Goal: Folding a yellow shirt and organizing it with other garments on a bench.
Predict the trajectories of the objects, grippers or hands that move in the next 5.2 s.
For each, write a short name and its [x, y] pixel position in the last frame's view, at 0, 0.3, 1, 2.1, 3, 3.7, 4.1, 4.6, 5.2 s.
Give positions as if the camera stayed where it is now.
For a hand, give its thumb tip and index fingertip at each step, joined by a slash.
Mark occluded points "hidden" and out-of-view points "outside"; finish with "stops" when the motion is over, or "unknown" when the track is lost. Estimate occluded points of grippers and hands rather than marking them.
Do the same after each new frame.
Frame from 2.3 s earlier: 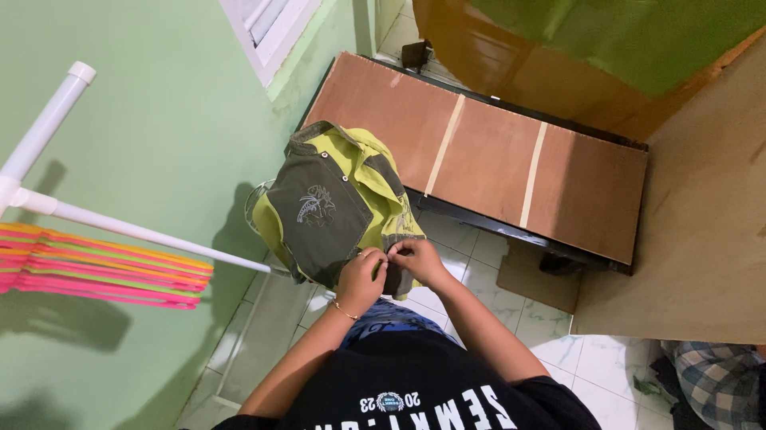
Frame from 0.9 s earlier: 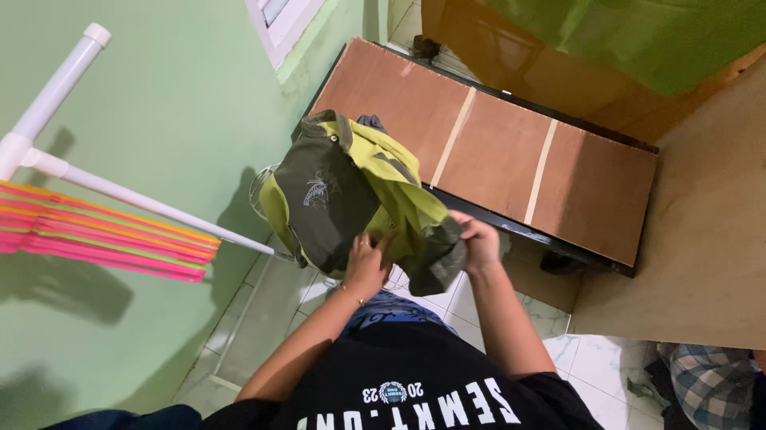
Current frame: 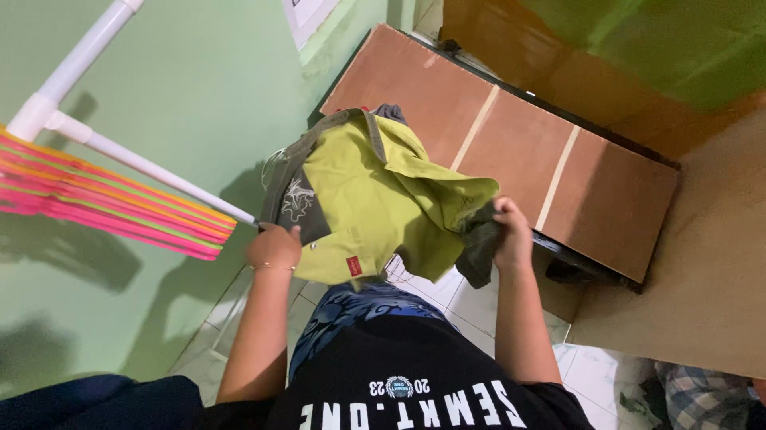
yellow-green and grey shirt: [371, 198] [355, 197] [356, 201] [378, 211] [358, 209] [360, 200] [357, 205] [352, 203] [363, 194]
left hand: [295, 226]/[263, 223] [323, 227]/[296, 203] [304, 173]/[290, 158] [287, 229]/[282, 224] [282, 180]/[237, 170] [327, 207]/[297, 193] [302, 176]/[292, 163] [273, 147]/[272, 147] [353, 199]/[342, 169]
right hand: [496, 215]/[498, 212] [432, 213]/[433, 207] [371, 170]/[390, 157] [447, 164]/[444, 171] [413, 86]/[407, 77] [372, 179]/[362, 156] [363, 160]/[356, 134] [366, 171]/[355, 147] [369, 166]/[367, 141]

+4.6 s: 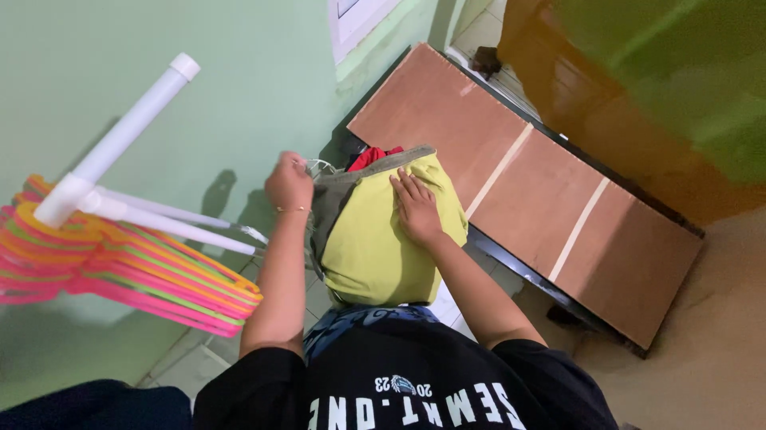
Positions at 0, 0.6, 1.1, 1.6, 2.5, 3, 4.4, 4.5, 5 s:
yellow-green and grey shirt: [378, 233] [391, 225] [391, 225] [391, 225] [392, 225] [396, 221] [391, 245] stops
left hand: [308, 163]/[307, 163] [381, 229]/[375, 197] [380, 227]/[371, 191] [356, 212]/[361, 190] [326, 180]/[322, 180] [368, 190]/[370, 172] [376, 217]/[374, 189] [374, 223]/[370, 194] [361, 267]/[349, 239]
right hand: [398, 202]/[392, 176] [403, 199]/[405, 172] [395, 223]/[389, 198] [383, 228]/[376, 202] [385, 222]/[382, 193] [383, 222]/[381, 193] [411, 229]/[409, 201] [424, 225]/[426, 197] [362, 274]/[345, 247]

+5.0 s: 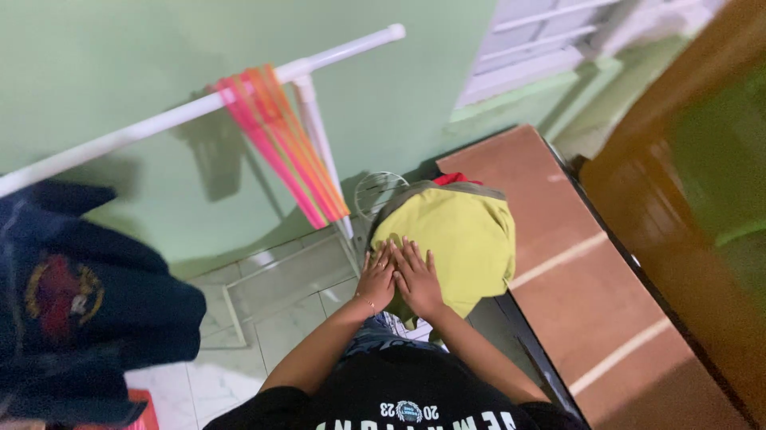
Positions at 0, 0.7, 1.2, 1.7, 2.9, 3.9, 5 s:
yellow plastic hanger: hidden [307, 151] [318, 136] [436, 188] [438, 229] [445, 207] [458, 211]
left hand: [396, 272]/[399, 243] [318, 233]/[280, 206] [309, 220]/[276, 191] [397, 254]/[410, 230] [286, 173]/[256, 141] [389, 188]/[393, 176] [391, 190]/[388, 187]
right hand: [396, 276]/[395, 245] [336, 208]/[332, 199] [351, 203]/[345, 195] [500, 219]/[491, 217] [501, 233]/[493, 238] [484, 223]/[499, 204] [421, 224]/[435, 198]

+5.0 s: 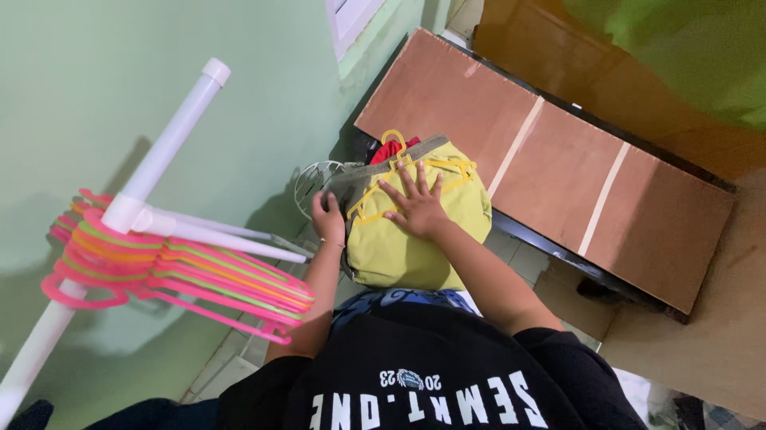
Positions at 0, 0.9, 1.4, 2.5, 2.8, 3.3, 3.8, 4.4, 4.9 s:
yellow-green and grey shirt: [409, 225] [407, 235] [406, 245] [411, 227] [419, 224] [412, 228] [428, 237] [426, 247] [434, 258]
yellow plastic hanger: [409, 179] [415, 171] [421, 175] [412, 180] [418, 185] [411, 187] [398, 196] [403, 200] [407, 193]
left hand: [331, 192]/[325, 189] [377, 273]/[368, 267] [361, 242]/[358, 233] [412, 250]/[403, 239] [414, 244]/[409, 242] [433, 217]/[426, 208] [390, 214]/[386, 205] [408, 222]/[404, 224] [453, 221]/[454, 209]
right hand: [382, 215]/[380, 180] [382, 216]/[383, 185] [386, 220]/[385, 186] [407, 215]/[402, 178] [459, 184]/[463, 169] [442, 177]/[439, 173] [427, 183]/[427, 181] [445, 174]/[444, 178] [435, 205]/[425, 211]

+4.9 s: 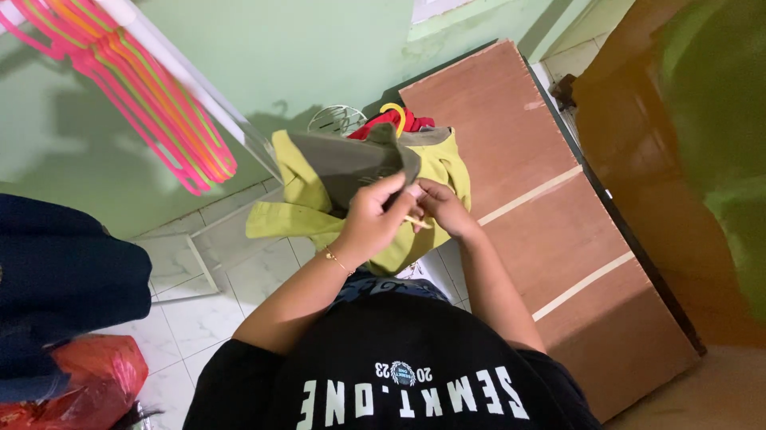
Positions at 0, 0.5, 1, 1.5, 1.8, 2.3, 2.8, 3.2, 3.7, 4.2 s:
yellow-green and grey shirt: [365, 193] [374, 189] [375, 191] [380, 196] [386, 197] [386, 198] [389, 203] [394, 200] [376, 199] [380, 195]
yellow plastic hanger: [401, 161] [419, 159] [423, 153] [407, 127] stops
left hand: [416, 193]/[425, 187] [391, 196]/[391, 191] [384, 206]/[387, 197] [406, 228]/[409, 201] [405, 229]/[408, 203] [403, 229]/[407, 201] [402, 226]/[406, 197] [403, 228]/[406, 197] [395, 223]/[403, 202] [386, 225]/[397, 205]
right hand: [419, 187]/[408, 188] [443, 171]/[430, 177] [441, 166]/[430, 172] [448, 161]/[450, 156] [455, 162]/[462, 156] [453, 186]/[459, 170] [476, 198]/[480, 183] [500, 173]/[511, 164] [415, 217]/[422, 204] [408, 199]/[409, 193]

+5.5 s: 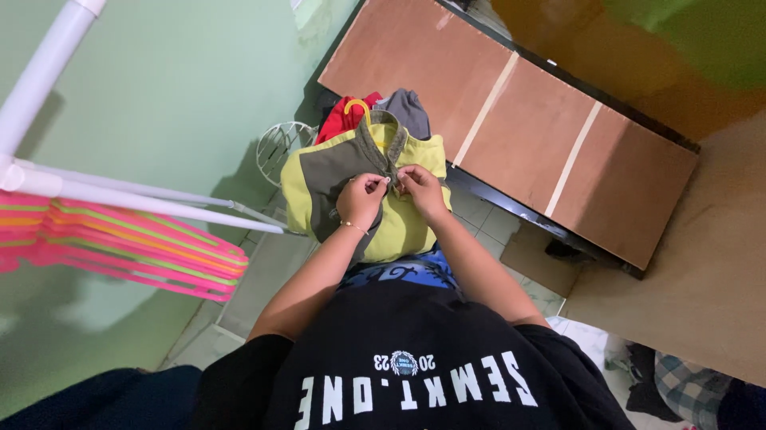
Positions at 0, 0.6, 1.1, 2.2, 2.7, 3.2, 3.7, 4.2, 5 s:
yellow-green and grey shirt: [365, 189] [361, 189] [360, 192] [371, 198] stops
right hand: [400, 173]/[397, 172] [400, 173]/[396, 174] [393, 187]/[392, 179] [391, 186]/[393, 172] [397, 191]/[397, 177] [390, 192]/[394, 185] stops

